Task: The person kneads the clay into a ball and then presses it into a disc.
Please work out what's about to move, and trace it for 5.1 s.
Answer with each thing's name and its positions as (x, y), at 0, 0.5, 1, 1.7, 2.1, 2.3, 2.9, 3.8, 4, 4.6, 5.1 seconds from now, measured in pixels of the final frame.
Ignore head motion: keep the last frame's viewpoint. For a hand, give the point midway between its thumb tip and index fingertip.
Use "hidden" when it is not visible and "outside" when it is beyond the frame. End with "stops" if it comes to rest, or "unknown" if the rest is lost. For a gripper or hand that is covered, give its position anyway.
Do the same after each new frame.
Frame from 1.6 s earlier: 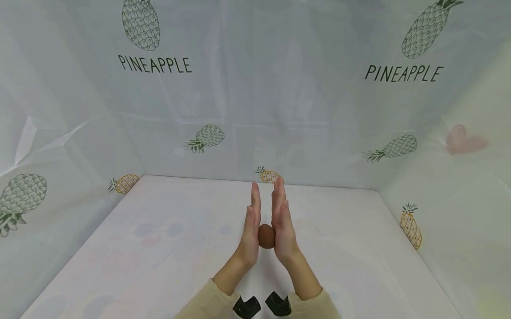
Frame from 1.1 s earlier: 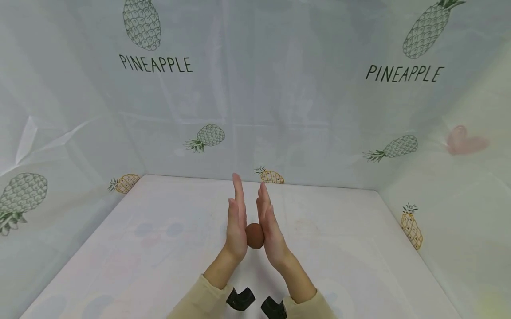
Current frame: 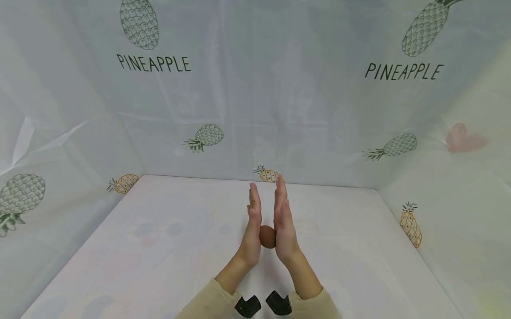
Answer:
brown clay ball: (267, 237) (263, 236) (253, 235) (258, 233) (268, 236) (269, 237) (258, 236) (259, 234) (264, 236) (263, 236) (255, 235)
left hand: (252, 198) (246, 193) (231, 186) (239, 190) (256, 197) (259, 198) (238, 189) (242, 192) (250, 195) (249, 193) (234, 187)
right hand: (286, 188) (278, 191) (267, 194) (275, 191) (285, 187) (284, 187) (269, 192) (271, 193) (276, 191) (275, 190) (269, 192)

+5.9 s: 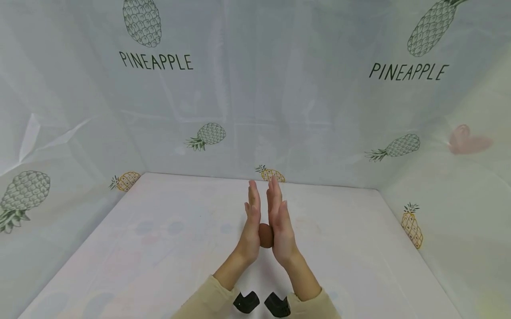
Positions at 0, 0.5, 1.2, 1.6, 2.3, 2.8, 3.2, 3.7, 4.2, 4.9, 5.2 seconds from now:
brown clay ball: (266, 236) (261, 235) (253, 234) (257, 234) (266, 235) (258, 235) (255, 235) (259, 234) (267, 235) (253, 233) (250, 232)
left hand: (253, 195) (247, 190) (236, 184) (243, 188) (256, 194) (245, 189) (242, 187) (247, 191) (257, 194) (233, 183) (226, 182)
right hand: (282, 188) (273, 190) (262, 196) (270, 193) unknown

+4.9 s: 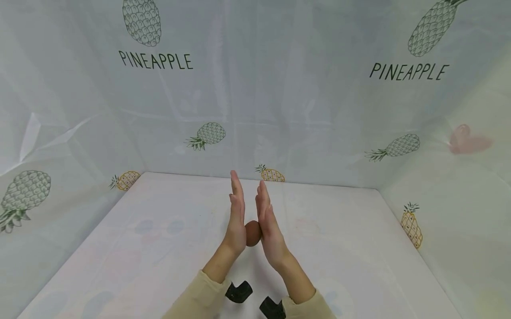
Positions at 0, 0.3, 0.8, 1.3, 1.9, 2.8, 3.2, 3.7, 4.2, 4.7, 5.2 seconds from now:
brown clay ball: (253, 233) (251, 232) (262, 233) (266, 234) (255, 233) (259, 232) (267, 234) (267, 234) (256, 232) (256, 229) (269, 232)
left hand: (233, 183) (226, 182) (247, 190) (253, 194) (227, 184) unknown
right hand: (267, 193) (266, 195) (276, 190) (283, 188) (265, 195) (276, 192) (285, 189) (282, 189) (270, 192) (274, 191) (286, 187)

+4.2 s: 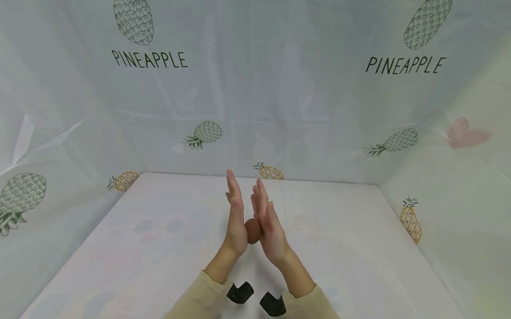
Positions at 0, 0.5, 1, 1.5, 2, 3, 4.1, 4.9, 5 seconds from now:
brown clay ball: (253, 230) (254, 227) (266, 231) (267, 231) (257, 229) (252, 228) (264, 230) (250, 229) (250, 229)
left hand: (231, 185) (231, 185) (255, 194) (253, 193) (238, 186) (233, 185) (248, 192) (231, 183) (232, 184)
right hand: (266, 190) (270, 189) (283, 185) (283, 185) (269, 190) (263, 191) (281, 185) (263, 190) (263, 190)

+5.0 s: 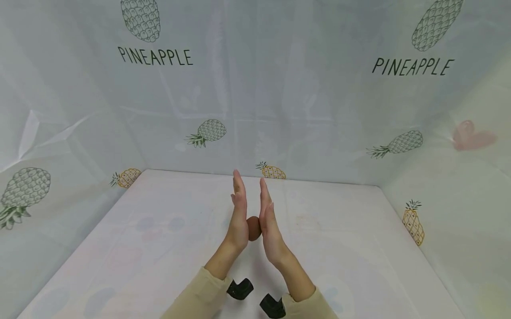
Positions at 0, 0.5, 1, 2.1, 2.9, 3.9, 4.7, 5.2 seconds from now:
brown clay ball: (254, 229) (262, 228) (269, 230) (252, 228) (266, 228) (258, 228) stops
left hand: (237, 182) (249, 189) (260, 194) (233, 181) (254, 191) (239, 187) stops
right hand: (268, 190) (276, 186) (285, 184) (264, 191) (281, 186) (271, 189) (275, 189) (269, 189)

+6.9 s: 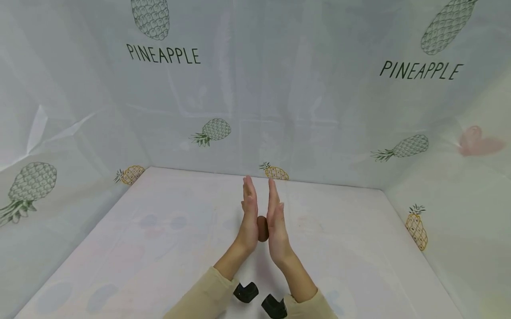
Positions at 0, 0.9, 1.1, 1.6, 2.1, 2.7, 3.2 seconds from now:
brown clay ball: (263, 229) (255, 227) (258, 225) (275, 229) (266, 229) (251, 225) (267, 228)
left hand: (249, 187) (236, 177) (239, 179) (266, 191) (253, 188) (231, 176) (253, 186)
right hand: (278, 190) (267, 194) (272, 192) unknown

